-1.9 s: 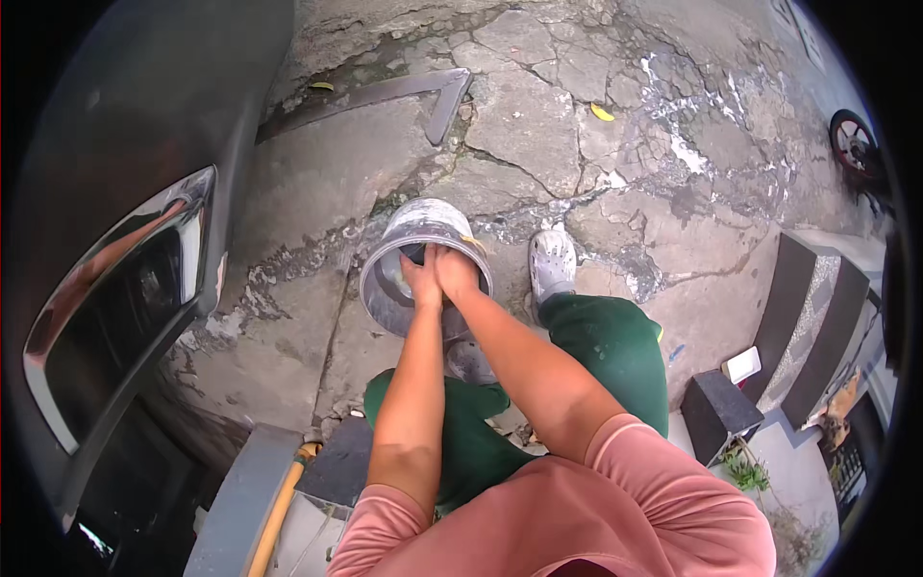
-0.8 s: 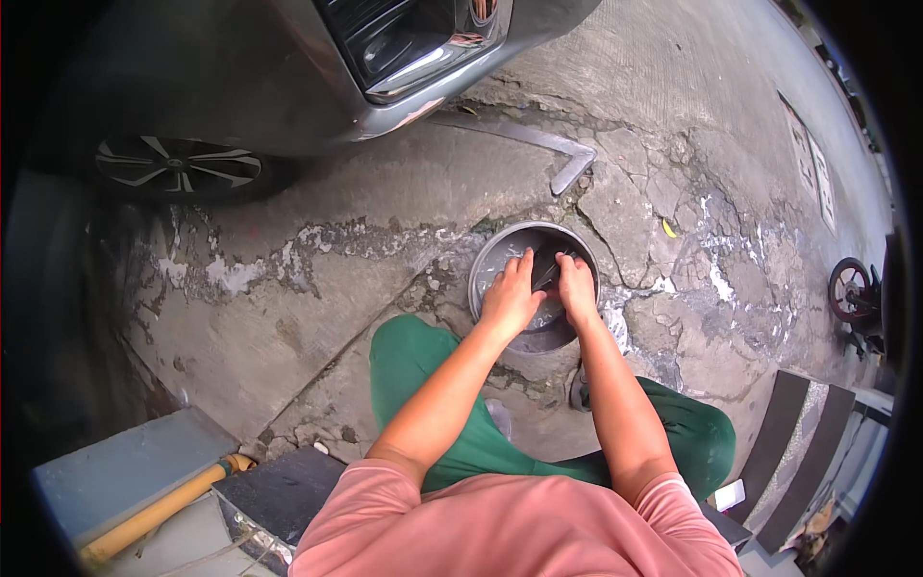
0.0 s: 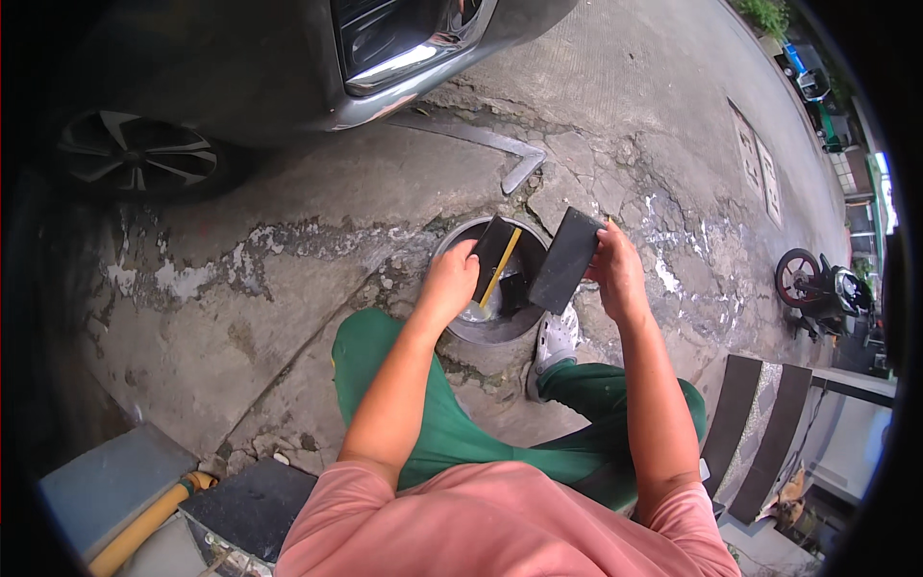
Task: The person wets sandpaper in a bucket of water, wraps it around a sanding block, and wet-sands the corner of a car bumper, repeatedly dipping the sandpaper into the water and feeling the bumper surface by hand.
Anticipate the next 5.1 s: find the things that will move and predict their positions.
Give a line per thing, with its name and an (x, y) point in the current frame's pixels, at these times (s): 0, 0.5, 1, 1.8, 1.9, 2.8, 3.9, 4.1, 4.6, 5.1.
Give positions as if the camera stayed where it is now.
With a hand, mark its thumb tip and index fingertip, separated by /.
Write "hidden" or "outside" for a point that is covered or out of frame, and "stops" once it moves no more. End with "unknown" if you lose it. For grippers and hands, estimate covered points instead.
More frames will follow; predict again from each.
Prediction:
black sandpaper sheet with yellow markings: (495, 260) (495, 250) (498, 234) (527, 246) (524, 248) (513, 249) (513, 262) (501, 277) (492, 278) (493, 280)
dark rectangular sanding block: (565, 260) (529, 271) (491, 264) hidden hidden hidden hidden hidden hidden hidden
left hand: (473, 256)/(475, 244) (488, 271)/(483, 250) (454, 243)/(476, 237) (489, 254)/(505, 249) (489, 254)/(504, 249) (504, 259)/(508, 251) (473, 224)/(429, 203) (433, 174)/(374, 161) (342, 135)/(294, 130) (382, 142)/(353, 125)
right hand: (602, 230)/(585, 227) (550, 235)/(530, 238) (487, 296)/(489, 250) (512, 279)/(537, 232) (510, 278)/(534, 234) (514, 278)/(535, 231) (506, 269)/(518, 238) (497, 291)/(502, 257) (492, 298)/(495, 262) (492, 300)/(496, 264)

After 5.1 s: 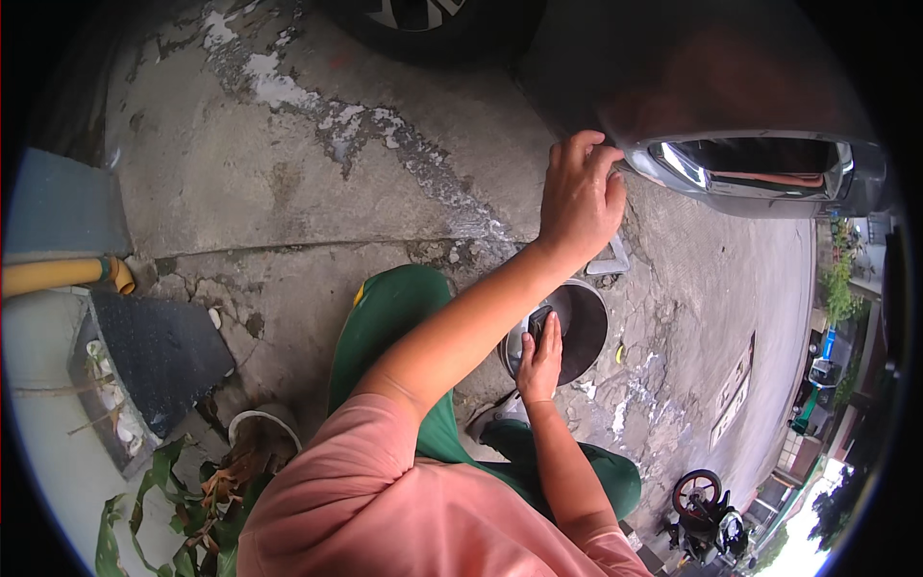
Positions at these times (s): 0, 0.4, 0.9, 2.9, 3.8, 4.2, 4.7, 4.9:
black sandpaper sheet with yellow markings: (539, 323) (533, 319) (527, 319) (600, 174) (619, 173) (649, 172) (619, 172) (666, 178)
left hand: (615, 177)/(614, 146) (616, 219)/(625, 156) (608, 175)/(614, 134) (508, 250)/(506, 235) (488, 260)/(481, 239) (491, 261)/(485, 238) (496, 258)/(486, 236) (499, 264)/(492, 238)
right hand: (526, 337)/(553, 314) (518, 335)/(546, 313) (511, 335)/(540, 313) (585, 155)/(630, 175) (619, 157)/(640, 179) (637, 156)/(652, 178) (619, 156)/(637, 175) (655, 167)/(666, 185)

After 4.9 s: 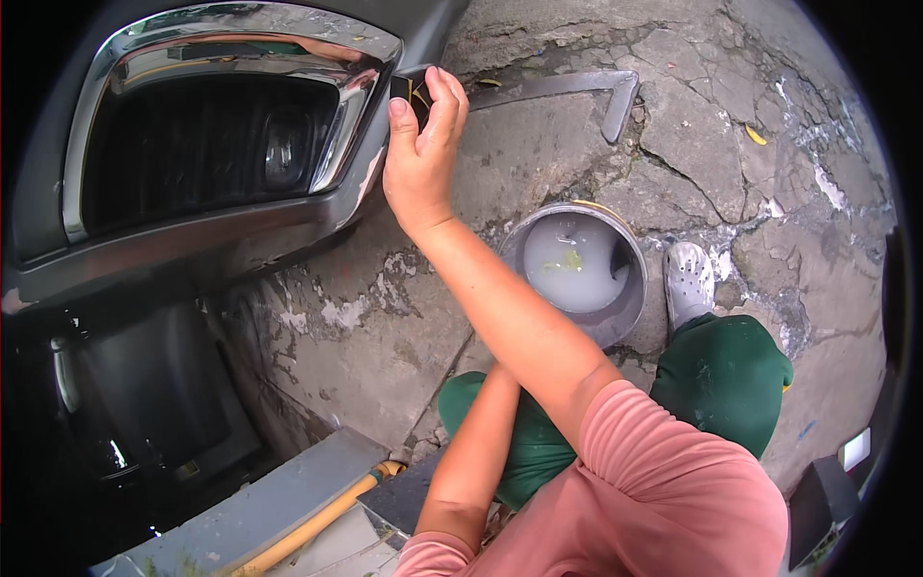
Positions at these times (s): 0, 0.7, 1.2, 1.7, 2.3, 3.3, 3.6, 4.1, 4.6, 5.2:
black sandpaper sheet with yellow markings: (412, 95) (387, 140) (423, 158) (422, 146) hidden (430, 81) (428, 73) (445, 67) (452, 32) (412, 103)
left hand: (510, 281)/(492, 266) (503, 280)/(487, 270) (496, 284)/(479, 272) (497, 278)/(486, 267) (506, 275)/(493, 263) (510, 305)/(504, 294) (517, 317)/(526, 308) (512, 299)/(508, 291) (511, 274)/(496, 265) (502, 284)/(493, 271)
right hand: (389, 125)/(429, 87) (363, 167)/(402, 120) (412, 177)/(452, 105) (427, 163)/(419, 82) (551, 269)/(547, 265) (412, 90)/(433, 70) (412, 73)/(434, 58) (424, 70)/(444, 56) (435, 42)/(454, 23) (385, 130)/(418, 95)

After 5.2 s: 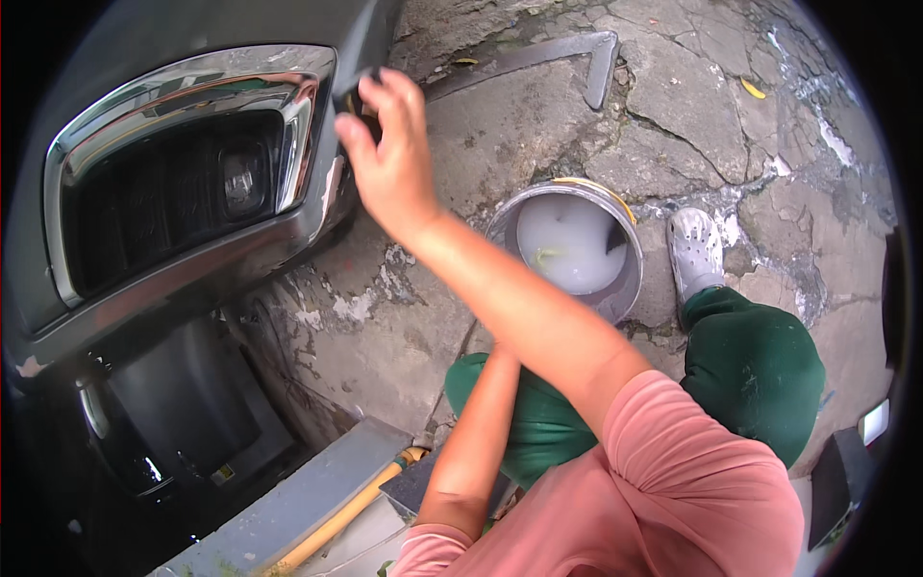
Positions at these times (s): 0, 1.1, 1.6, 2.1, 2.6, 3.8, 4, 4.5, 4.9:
black sandpaper sheet with yellow markings: (361, 104) (482, 235) (549, 247) (358, 191) (341, 218) (354, 182) (336, 227) (341, 211) (353, 171)
left hand: (497, 267)/(488, 254) (502, 260)/(496, 249) (499, 259)/(488, 248) (518, 254)/(506, 241) (523, 256)/(513, 240) stops
right hand: (338, 136)/(365, 95) (452, 241)/(457, 201) (522, 250)/(532, 227) (369, 204)/(349, 167) (355, 226)/(337, 194) (366, 211)/(346, 176) (358, 231)/(333, 200) (356, 216)/(337, 182) (355, 212)/(336, 180)

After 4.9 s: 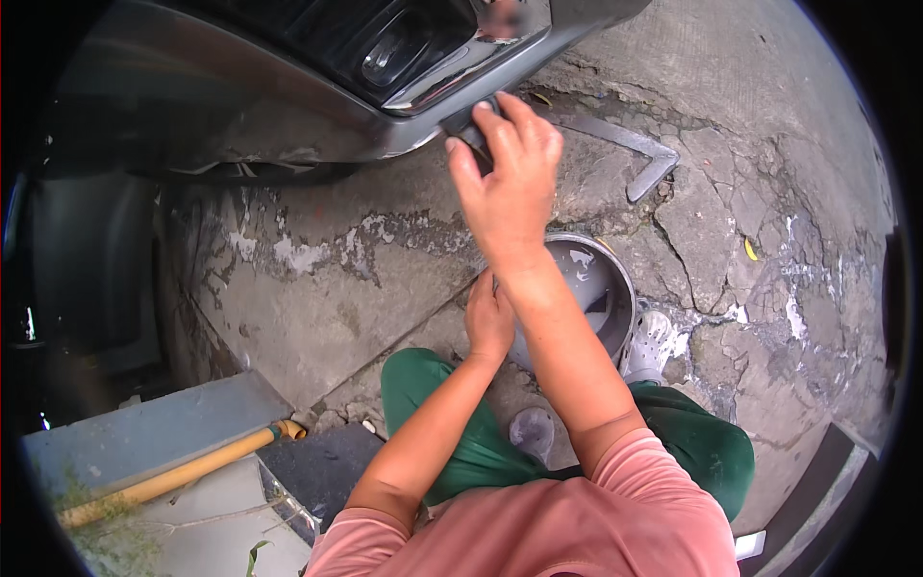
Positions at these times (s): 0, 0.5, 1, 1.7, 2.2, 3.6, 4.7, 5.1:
black sandpaper sheet with yellow markings: (472, 127) (467, 135) (462, 142) (472, 115) (425, 141) (422, 153) (427, 165) (644, 162)
left hand: (511, 288)/(499, 274) (502, 279)/(494, 262) (509, 289)/(497, 276) (509, 290)/(497, 272) (497, 285)/(487, 267) (503, 302)/(496, 290) (504, 283)/(477, 256) (562, 143)/(540, 63)
right hand: (439, 162)/(454, 123) (541, 306)/(549, 294) (449, 167)/(480, 125) (435, 132)/(485, 105) (406, 156)/(447, 121) (411, 168)/(434, 128) (429, 184)/(451, 145) (687, 134)/(710, 136)

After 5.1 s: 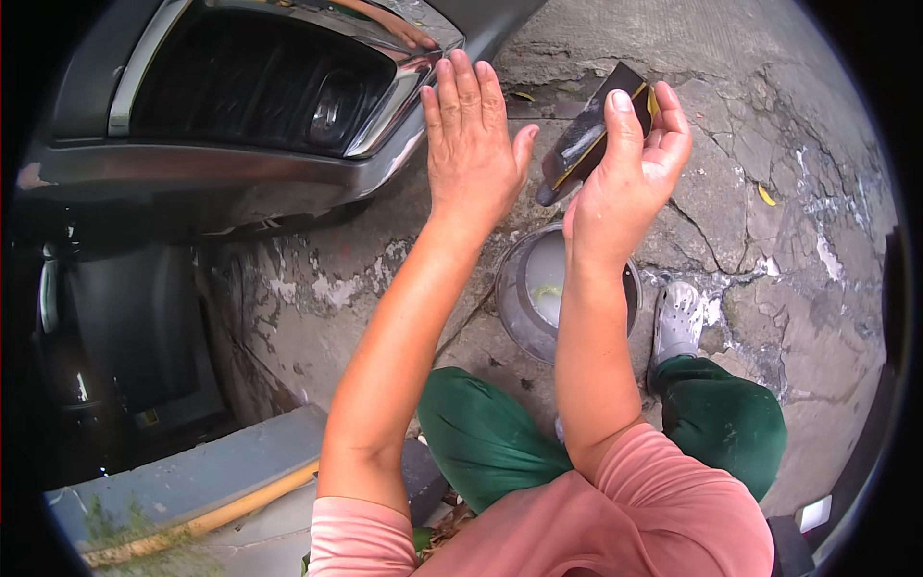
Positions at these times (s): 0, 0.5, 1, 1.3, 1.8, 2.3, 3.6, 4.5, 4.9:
black sandpaper sheet with yellow markings: (591, 134) (588, 134) (541, 160) (512, 154) (433, 153) (380, 197) (389, 181) (387, 177) (436, 140)
left hand: (528, 136)/(478, 70) (460, 227)/(412, 183) (573, 298)/(569, 301) (478, 215)/(475, 215) (459, 260)/(441, 221) (536, 256)/(522, 230) (540, 264)/(523, 240) (525, 266)/(514, 238) (544, 274)/(527, 253)
right hand: (619, 91)/(657, 85) (612, 91)/(600, 75) (545, 126)/(546, 117) (497, 169)/(518, 133) (431, 181)/(434, 131) (404, 213)/(393, 173) (402, 214)/(390, 181) (394, 200)/(390, 167) (417, 171)/(432, 134)

